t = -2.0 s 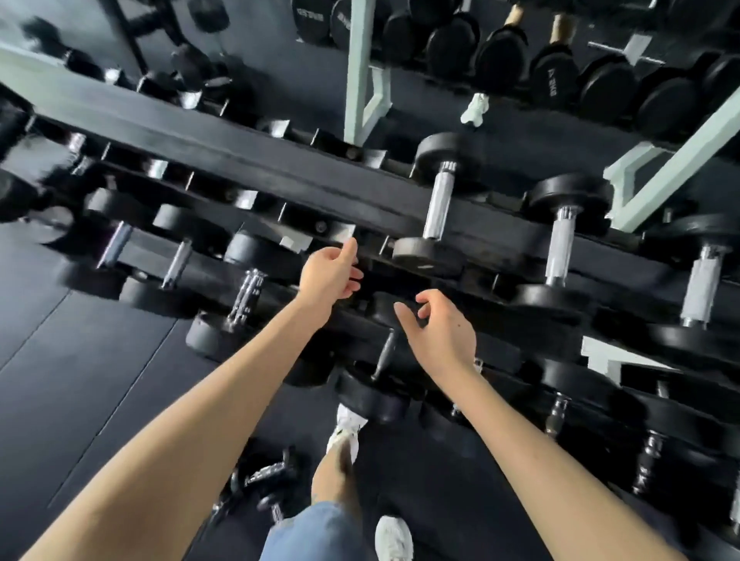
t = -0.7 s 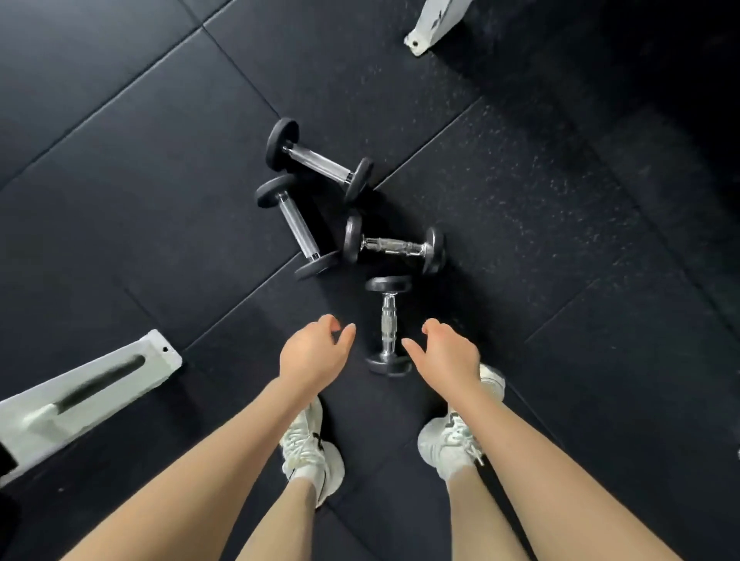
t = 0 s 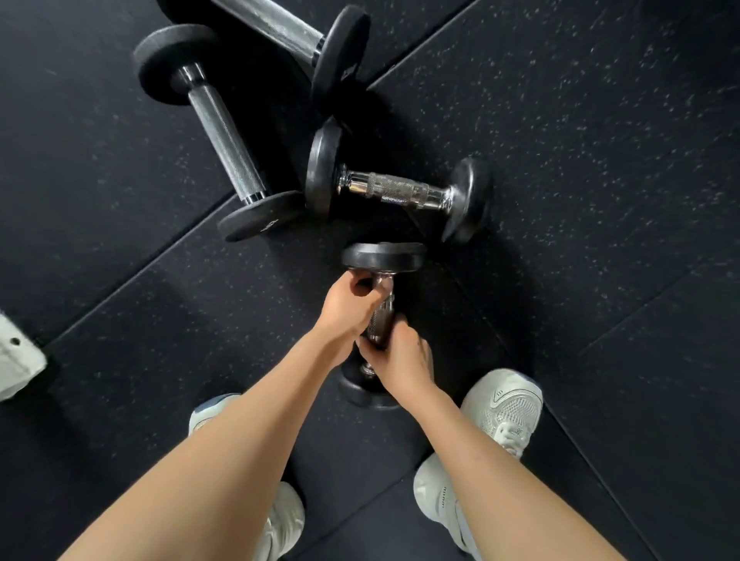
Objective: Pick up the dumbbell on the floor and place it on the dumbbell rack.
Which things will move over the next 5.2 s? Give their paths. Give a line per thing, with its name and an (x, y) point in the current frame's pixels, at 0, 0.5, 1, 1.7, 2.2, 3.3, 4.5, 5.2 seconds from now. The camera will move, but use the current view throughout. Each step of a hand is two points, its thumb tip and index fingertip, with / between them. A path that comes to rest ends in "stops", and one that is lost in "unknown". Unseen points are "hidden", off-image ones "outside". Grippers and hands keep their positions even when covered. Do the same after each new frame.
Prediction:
small black dumbbell with contoured chrome handle: (379, 320) (538, 443) hidden hidden hidden hidden hidden hidden
left hand: (391, 279)/(381, 271) (611, 314)/(549, 300) unknown
right hand: (359, 334)/(383, 327) (481, 480)/(510, 447) unknown

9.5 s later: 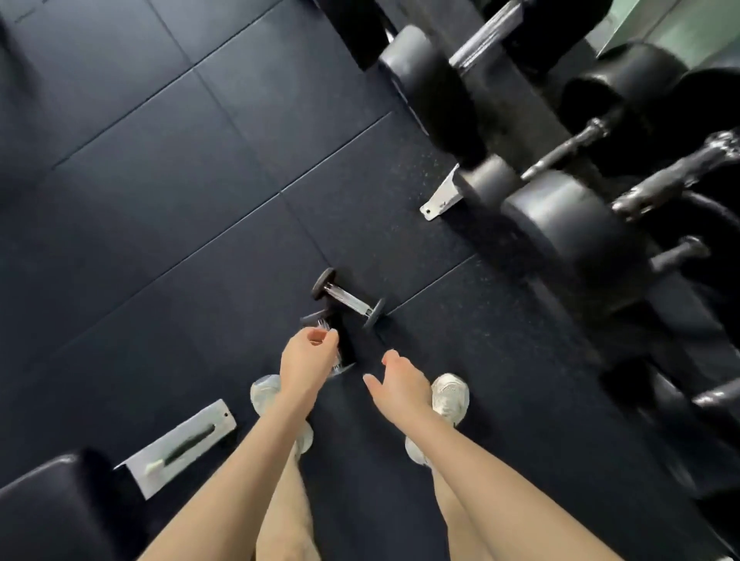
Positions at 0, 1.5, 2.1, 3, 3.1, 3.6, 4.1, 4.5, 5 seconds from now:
thin-plate dumbbell with straight chrome handle: (331, 346) (249, 316) outside outside outside outside outside stops
left hand: (334, 330)/(336, 338) (242, 284)/(242, 300) unknown
right hand: (367, 371)/(383, 362) (233, 337)/(249, 338) unknown

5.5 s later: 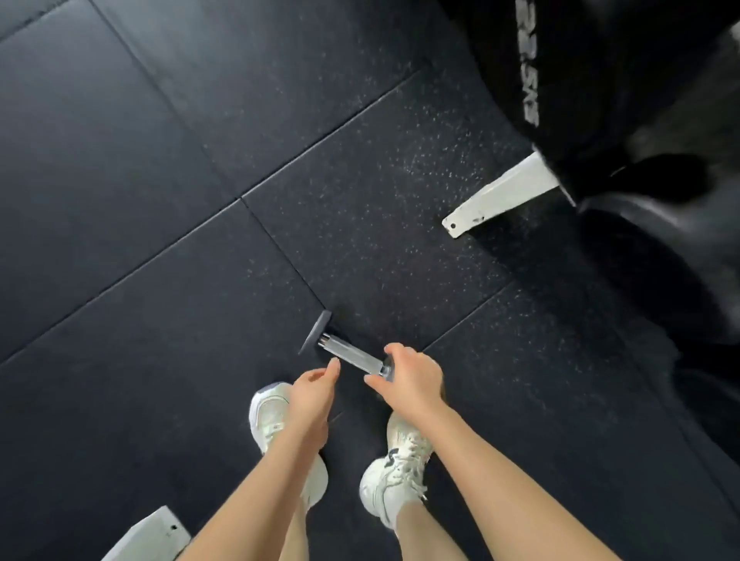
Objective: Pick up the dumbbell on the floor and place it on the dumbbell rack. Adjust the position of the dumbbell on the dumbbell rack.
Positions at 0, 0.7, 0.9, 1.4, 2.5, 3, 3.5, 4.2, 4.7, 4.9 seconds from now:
left hand: (339, 360)/(339, 377) (347, 338)/(343, 346) (346, 340)/(332, 342) unknown
right hand: (364, 371)/(385, 346) (357, 377)/(366, 368) (355, 390)/(368, 381) unknown

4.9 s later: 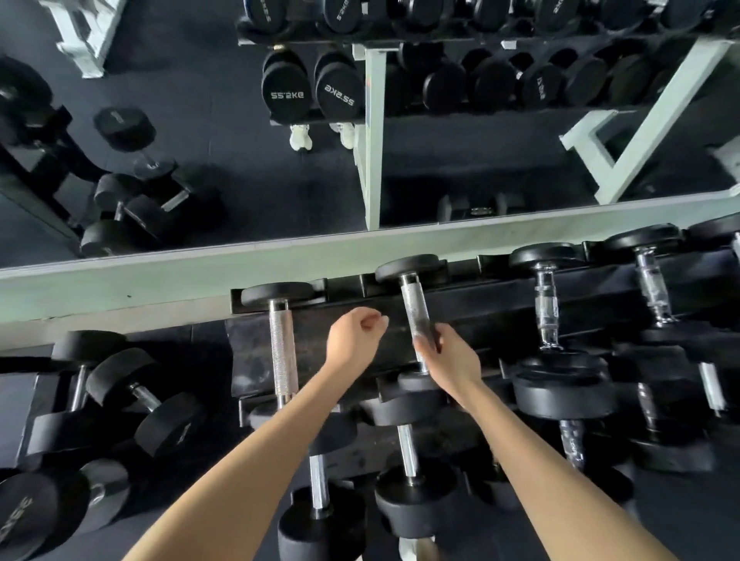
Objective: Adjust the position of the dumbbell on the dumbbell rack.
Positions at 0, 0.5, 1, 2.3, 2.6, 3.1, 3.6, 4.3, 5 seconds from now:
left hand: (386, 318)/(379, 316) (426, 320)/(414, 313) (424, 314)/(423, 306) (548, 284)/(541, 287) (549, 276)/(535, 279) (547, 281)/(537, 292) (643, 284)/(629, 283) outside/(736, 257) outside/(736, 250)
right hand: (417, 336)/(428, 333) (417, 343)/(423, 346) (416, 332)/(420, 335) (534, 330)/(533, 319) (532, 323)/(530, 316) (553, 321)/(549, 322) outside outside outside

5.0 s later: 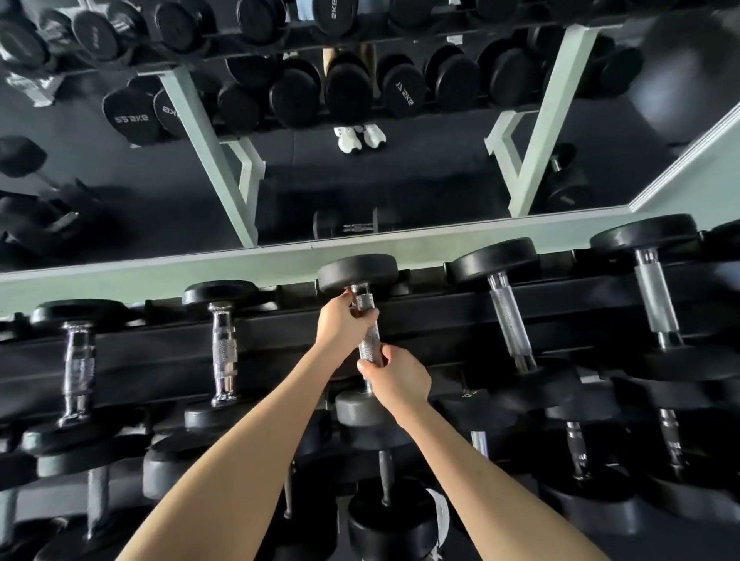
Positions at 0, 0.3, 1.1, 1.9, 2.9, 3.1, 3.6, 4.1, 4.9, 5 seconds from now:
medium black dumbbell with chrome handle: (656, 297) (656, 297) (656, 297) (656, 297) (656, 297) (656, 297) (653, 298) (661, 308) stops
left hand: (374, 310)/(368, 306) (376, 313)/(369, 311) (380, 316)/(368, 317) (517, 290)/(520, 289) (523, 296)/(507, 296) (531, 288)/(522, 296) (665, 279)/(644, 281) (671, 289)/(654, 290) outside outside
right hand: (363, 356)/(371, 360) (363, 358)/(372, 365) (371, 352)/(379, 357) (511, 340)/(503, 344) (531, 340)/(521, 337) (661, 310)/(655, 304) (657, 319)/(645, 313) (669, 329)/(655, 324) outside outside

